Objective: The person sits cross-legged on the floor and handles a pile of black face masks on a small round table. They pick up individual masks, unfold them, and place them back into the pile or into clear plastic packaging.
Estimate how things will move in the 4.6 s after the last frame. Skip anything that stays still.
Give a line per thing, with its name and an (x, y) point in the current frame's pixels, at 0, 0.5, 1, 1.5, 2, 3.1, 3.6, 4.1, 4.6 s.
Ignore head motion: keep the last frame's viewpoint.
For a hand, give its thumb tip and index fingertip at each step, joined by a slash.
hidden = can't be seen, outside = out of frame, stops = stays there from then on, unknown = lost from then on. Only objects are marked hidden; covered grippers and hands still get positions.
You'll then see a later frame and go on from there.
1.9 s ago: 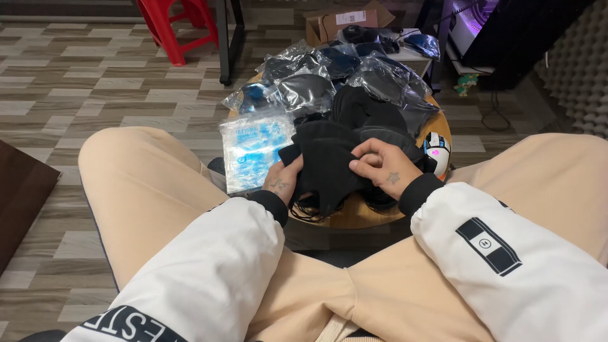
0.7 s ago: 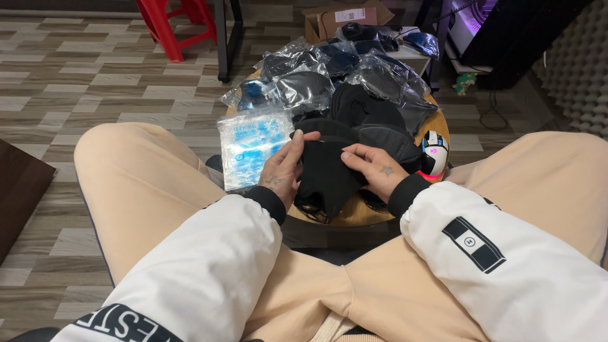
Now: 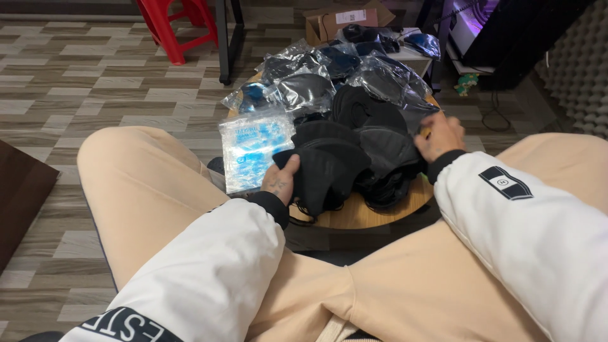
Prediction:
stack of black face masks: (312, 175) (318, 181) (316, 180) (316, 180) (316, 180) (312, 173) (309, 174) (305, 170) (322, 182)
black face mask: hidden hidden hidden hidden hidden (388, 144) (358, 145) (381, 140) (326, 180)
left hand: (300, 155)/(290, 165) (301, 160)/(293, 169) (301, 161)/(290, 170) (299, 161)/(288, 171) (300, 161)/(289, 170) (296, 151)/(284, 158) (292, 155)/(276, 161) (291, 148)/(295, 140) (318, 140)/(321, 152)
right hand: (418, 139)/(425, 125) (426, 151)/(444, 139) (424, 157)/(442, 138) (425, 157)/(446, 139) (425, 156)/(441, 136) (351, 169)/(363, 138) (365, 141)/(366, 136) (407, 128)/(402, 122) (353, 167)/(355, 163)

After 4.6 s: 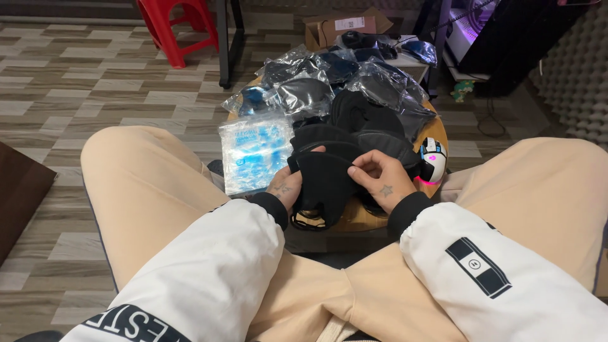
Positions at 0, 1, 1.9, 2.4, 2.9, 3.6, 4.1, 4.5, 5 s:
stack of black face masks: (320, 184) (331, 182) (317, 179) (310, 177) (309, 179) (307, 174) (322, 185) stops
black face mask: (388, 146) (388, 146) (388, 146) (388, 146) (341, 152) (365, 155) (327, 183) (327, 189) hidden
left hand: (317, 143)/(319, 155) (301, 148)/(318, 147) (304, 153)/(295, 167) (291, 158)/(285, 170) (288, 161)/(281, 171) (286, 156)/(279, 168) (313, 146)/(311, 161) (313, 148)/(305, 166) (297, 141)/(322, 141)
right hand: (351, 170)/(353, 166) (348, 170)/(342, 172) (349, 170)/(356, 143) (342, 167)/(357, 147) (357, 148)/(363, 136) (382, 140)/(380, 138) (350, 165)/(356, 162) (349, 170)/(350, 164) (346, 166)/(342, 171)

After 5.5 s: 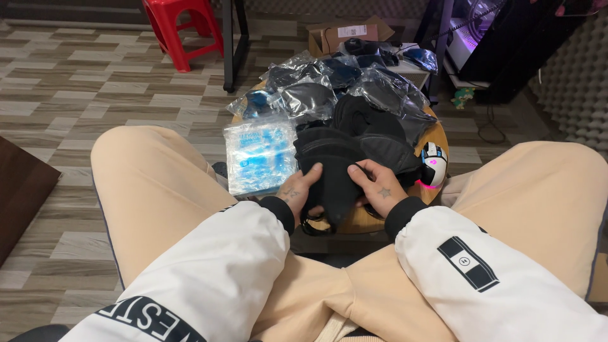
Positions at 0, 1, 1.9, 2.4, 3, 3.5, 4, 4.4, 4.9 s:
stack of black face masks: (332, 186) (317, 173) (318, 176) (315, 175) (324, 181) (330, 184) (330, 185) (331, 186) (321, 179)
black face mask: (389, 152) (389, 152) (344, 151) (379, 139) (330, 179) (331, 185) hidden hidden hidden
left hand: (329, 157)/(312, 167) (302, 153)/(292, 162) (299, 155)/(289, 166) (298, 156)/(287, 166) (315, 155)/(309, 158) (312, 128)/(314, 159) (308, 140)/(327, 140) (300, 141)/(327, 145) (300, 159)/(292, 172)
right hand: (349, 168)/(346, 172) (358, 164)/(361, 153) (362, 143)/(366, 138) (409, 130)/(407, 126) (358, 170)/(361, 167) (358, 170)/(363, 169) (353, 169)/(350, 171) (351, 171)/(346, 173) (356, 171)/(353, 168)

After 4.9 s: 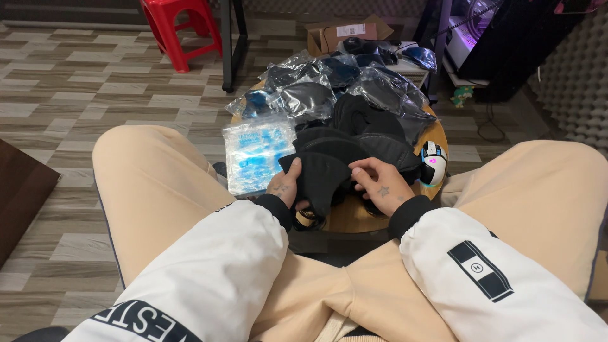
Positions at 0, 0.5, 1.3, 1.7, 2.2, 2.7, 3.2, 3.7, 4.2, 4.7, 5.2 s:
stack of black face masks: (320, 179) (311, 176) (312, 177) (312, 176) (311, 182) (326, 184) (332, 184) (328, 184) (322, 177) (313, 172) (310, 173)
black face mask: (389, 150) (389, 150) (336, 151) (358, 142) (330, 172) (330, 180) (331, 184) hidden hidden hidden hidden
left hand: (299, 158)/(291, 172) (293, 154)/(286, 168) (292, 156)/(284, 169) (292, 156)/(284, 169) (302, 151)/(297, 164) (316, 157)/(315, 167) (331, 148)/(321, 168) (302, 139)/(325, 142) (306, 155)/(298, 167) (291, 152)/(281, 164) (287, 154)/(280, 164)
right hand: (355, 170)/(352, 167) (349, 163)/(339, 156) (359, 147)/(361, 137) (382, 130)/(383, 126) (354, 163)/(351, 157) (354, 171)/(361, 169) (351, 169)/(349, 171) (352, 168)/(344, 174) (355, 172)/(352, 171) (351, 168)/(347, 162) (345, 171)/(343, 158)

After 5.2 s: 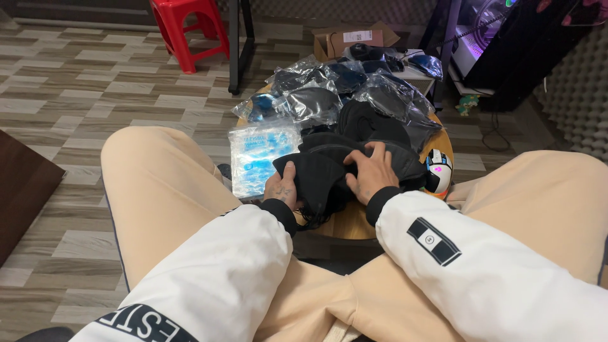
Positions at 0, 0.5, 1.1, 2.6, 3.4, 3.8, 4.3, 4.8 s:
stack of black face masks: (315, 178) (316, 179) (314, 175) (332, 189) (320, 180) (315, 179) stops
black face mask: (401, 161) (341, 157) (382, 167) (333, 188) hidden hidden hidden hidden
left hand: (293, 159)/(285, 168) (293, 160)/(283, 169) (296, 154)/(286, 162) (306, 144)/(330, 145) (294, 159)/(286, 170) (288, 159)/(280, 169) stops
right hand: (350, 177)/(349, 164) (364, 151)/(365, 144) (405, 155)/(406, 155) (358, 175)/(352, 181) (363, 173)/(357, 175) (353, 172)/(349, 165) (348, 179)/(347, 165) (352, 167)/(353, 157)

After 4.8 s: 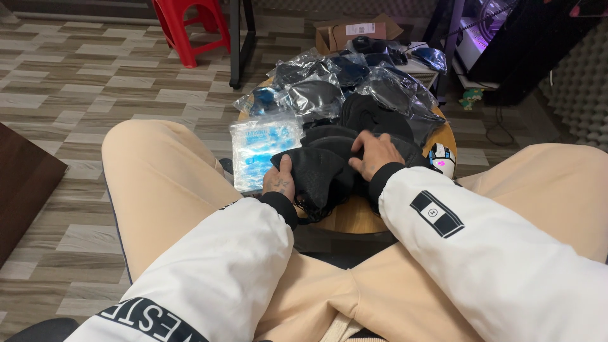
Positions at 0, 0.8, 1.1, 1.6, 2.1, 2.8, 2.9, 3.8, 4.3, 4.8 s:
stack of black face masks: (314, 174) (312, 174) (313, 172) (333, 182) (337, 183) (337, 181) (337, 181) (315, 171) stops
black face mask: (401, 152) (366, 145) (384, 162) (340, 174) (340, 177) hidden hidden hidden hidden hidden
black face mask: hidden hidden hidden hidden (399, 150) (399, 150) (399, 150) (399, 150) (342, 147) (363, 131)
left hand: (285, 156)/(279, 165) (285, 155)/(278, 163) (290, 150)/(281, 159) (321, 155)/(316, 162) (325, 150)/(318, 166) (306, 138)/(333, 141) (313, 135)/(336, 142) (292, 155)/(283, 168) (289, 161)/(281, 170) (292, 156)/(282, 168)
right hand: (353, 162)/(355, 151) (389, 135)/(386, 127) (398, 151)/(400, 150) (367, 170)/(373, 166) (364, 174)/(364, 167) (357, 168)/(351, 174) (358, 165)/(352, 171) (349, 166)/(356, 141) (358, 153)/(364, 144) (389, 124)/(387, 120)

